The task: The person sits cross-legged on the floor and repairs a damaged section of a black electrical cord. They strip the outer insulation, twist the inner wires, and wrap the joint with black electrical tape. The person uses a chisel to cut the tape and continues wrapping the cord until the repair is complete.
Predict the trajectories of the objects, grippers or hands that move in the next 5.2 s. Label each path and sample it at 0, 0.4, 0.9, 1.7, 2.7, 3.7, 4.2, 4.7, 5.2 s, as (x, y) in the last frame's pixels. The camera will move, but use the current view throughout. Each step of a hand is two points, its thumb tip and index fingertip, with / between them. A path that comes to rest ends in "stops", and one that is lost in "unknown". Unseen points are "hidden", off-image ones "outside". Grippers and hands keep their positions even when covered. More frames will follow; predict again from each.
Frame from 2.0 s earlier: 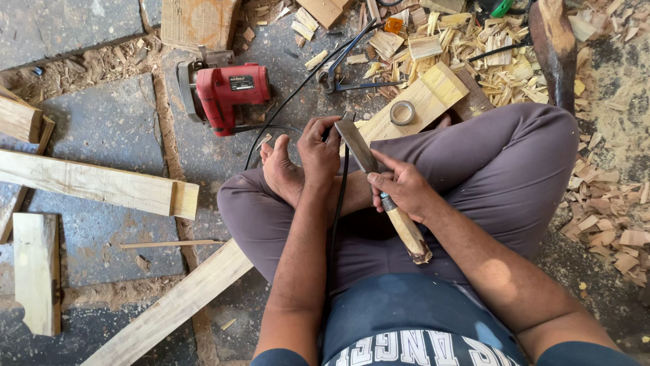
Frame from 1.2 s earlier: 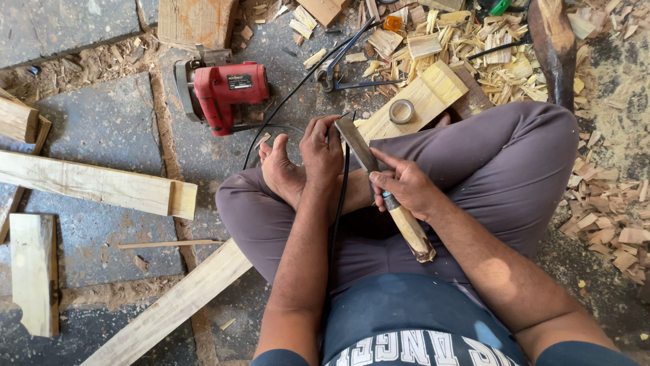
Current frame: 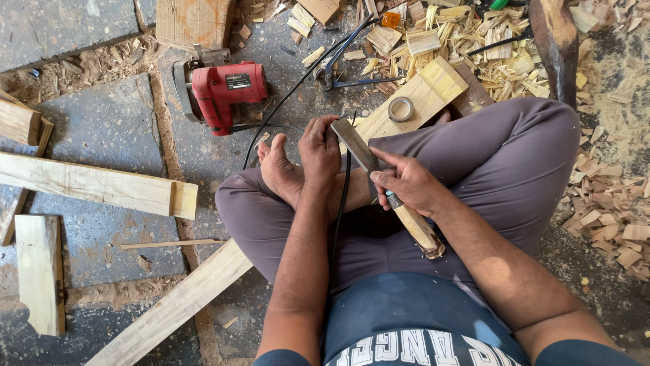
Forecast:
wooden-handled chisel: (386, 189) (387, 188) (479, 7) (478, 55) stops
black electrical cord: (347, 173) (350, 172) (345, 161) (317, 201) (313, 181) (330, 167) (335, 174) (338, 169) (352, 193)
left hand: (332, 126)/(336, 119) (335, 123)/(338, 119) (336, 118)/(335, 121) (332, 163)/(333, 151) (312, 219)/(322, 216) (320, 146)/(317, 138) (320, 147)/(318, 145) (316, 150)/(298, 145) (362, 149)/(361, 142)
right hand: (374, 176)/(372, 150) (375, 174)/(374, 149) (456, 21)/outside (333, 177)/(326, 142) (302, 210)/(307, 216) (349, 162)/(344, 149) (341, 158)/(337, 155) (352, 140)/(348, 137) (371, 139)/(370, 141)

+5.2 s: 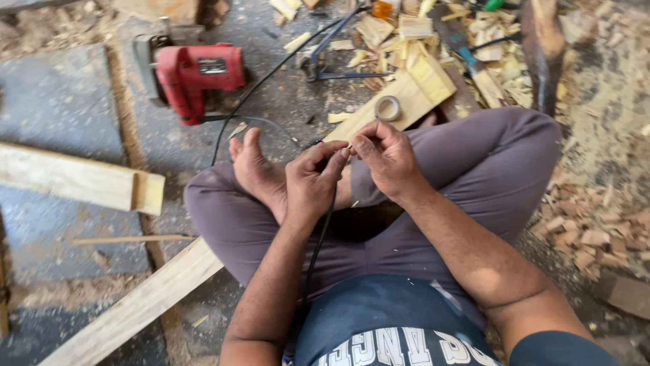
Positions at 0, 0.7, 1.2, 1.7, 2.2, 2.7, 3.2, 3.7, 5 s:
wooden-handled chisel: (469, 59) (481, 82) (482, 50) (484, 65) (373, 189) (364, 192) (370, 189) (370, 188) (376, 185)
black electrical cord: (333, 198) (337, 178) (337, 178) (330, 179) (323, 190) (325, 190) (324, 185) (325, 191) (326, 180)
left hand: (346, 153)/(345, 145) (344, 131)/(340, 129) (341, 128)/(342, 115) (330, 123)/(331, 111) (324, 124)/(327, 109) (326, 125)/(325, 112) (317, 127)/(320, 114) stops
right hand: (357, 143)/(355, 144) (427, 52)/(437, 30) (465, 70)/(491, 60) (474, 58)/(500, 17) (365, 189)/(369, 149) (355, 189)/(358, 154) (363, 188)/(361, 152) (361, 188)/(362, 150) (370, 186)/(363, 151)

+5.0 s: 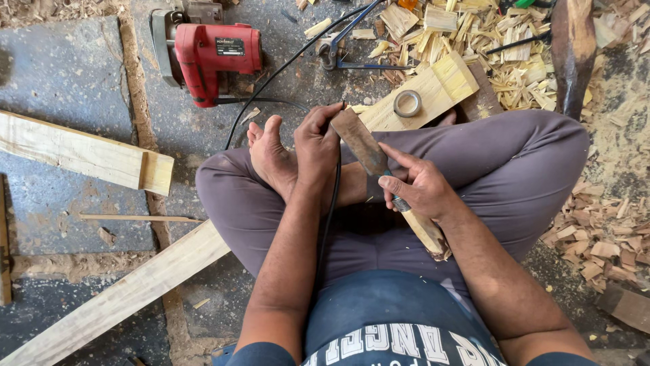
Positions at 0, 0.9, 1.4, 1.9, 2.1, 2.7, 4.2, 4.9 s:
wooden-handled chisel: (389, 181) (397, 181) (386, 187) (386, 184) (386, 185) (383, 185) (459, 160) (396, 191)
black electrical cord: (338, 173) (339, 181) (332, 185) (337, 175) (335, 173) (328, 203) (336, 182) (322, 206)
left hand: (336, 121)/(340, 105) (347, 124)/(345, 119) (342, 122)/(338, 117) (341, 120)/(346, 108) (339, 120)/(344, 111) (337, 121)/(336, 114) stops
right hand: (383, 182)/(378, 145) (390, 172)/(390, 137) (377, 185)/(377, 150) (377, 181)/(379, 145) (377, 183)/(378, 149) (374, 183)/(378, 148) (454, 163)/(460, 113) (391, 185)/(386, 156)

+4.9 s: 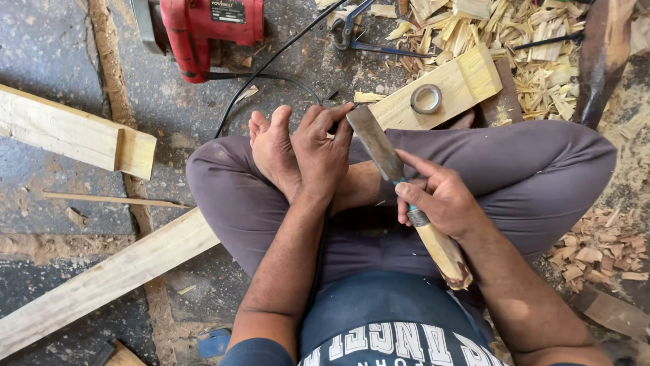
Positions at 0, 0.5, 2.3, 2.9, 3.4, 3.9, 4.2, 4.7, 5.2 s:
wooden-handled chisel: (405, 193) (390, 192) hidden (528, 62) stops
black electrical cord: (329, 208) (328, 218) (352, 170) (295, 129) (322, 172) (317, 145) (315, 145) (310, 135) (308, 148)
left hand: (348, 119)/(349, 103) (351, 118)/(350, 107) (367, 107)/(369, 96) (326, 183)/(331, 175) (292, 175)/(277, 171) (293, 142)/(288, 143) (289, 139)/(287, 140) (294, 140)/(290, 139) (298, 144)/(299, 140)
right hand: (404, 190)/(398, 154) (386, 189)/(387, 153) unknown

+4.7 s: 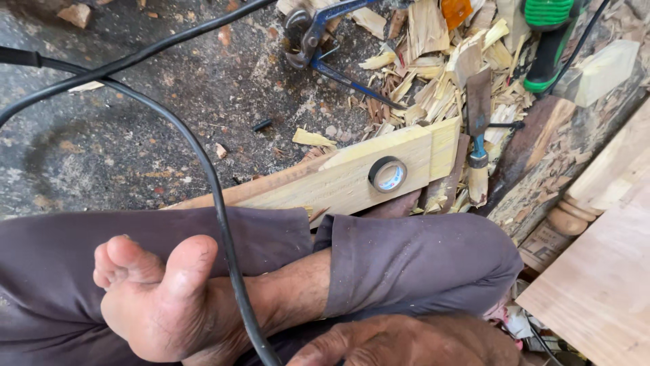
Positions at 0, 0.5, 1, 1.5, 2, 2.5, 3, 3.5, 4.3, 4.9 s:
black electrical cord: (225, 234) (221, 254) (243, 238) (257, 296) (205, 267) (197, 282) (203, 305) (210, 308) (212, 295) (212, 304)
left hand: (194, 244)/(186, 241) (202, 248)/(203, 237) (267, 313)/(271, 310) (276, 255)/(284, 256) (226, 226)/(235, 210) (208, 229)/(207, 204) (219, 239)/(220, 222) (230, 250)/(230, 233) (225, 239)/(226, 221) (228, 252)/(230, 237)
right hand: outside outside (307, 264)/(310, 214) (289, 252)/(285, 211) (247, 209)/(235, 195) (236, 248)/(228, 230) (249, 261)/(251, 246) (252, 260)/(257, 244) (251, 257)/(255, 242) (252, 261)/(252, 237)

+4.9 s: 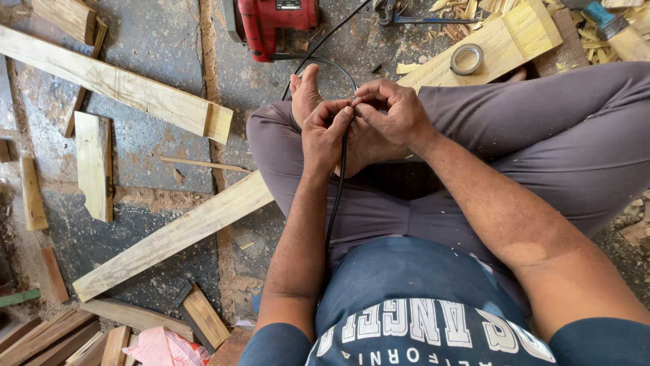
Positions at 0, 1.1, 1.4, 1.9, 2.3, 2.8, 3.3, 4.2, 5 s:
black electrical cord: (344, 148) (342, 148) (343, 149) (342, 169) (345, 169) (344, 148) (343, 149) (340, 152) (327, 170)
left hand: (349, 109)/(351, 105) (346, 110)/(348, 106) (345, 110)/(347, 106) (354, 110)/(352, 107) (354, 110)/(350, 107) (345, 110)/(344, 102) (347, 114)/(348, 106) (349, 114)/(351, 110) (346, 118)/(342, 115)
right hand: (359, 109)/(358, 95) (364, 100)/(360, 101) (366, 98)/(361, 101) (362, 100)/(358, 104) (363, 98)/(360, 103) (368, 91)/(364, 95) (365, 94)/(363, 95) (362, 100)/(359, 100) (354, 107)/(354, 106)

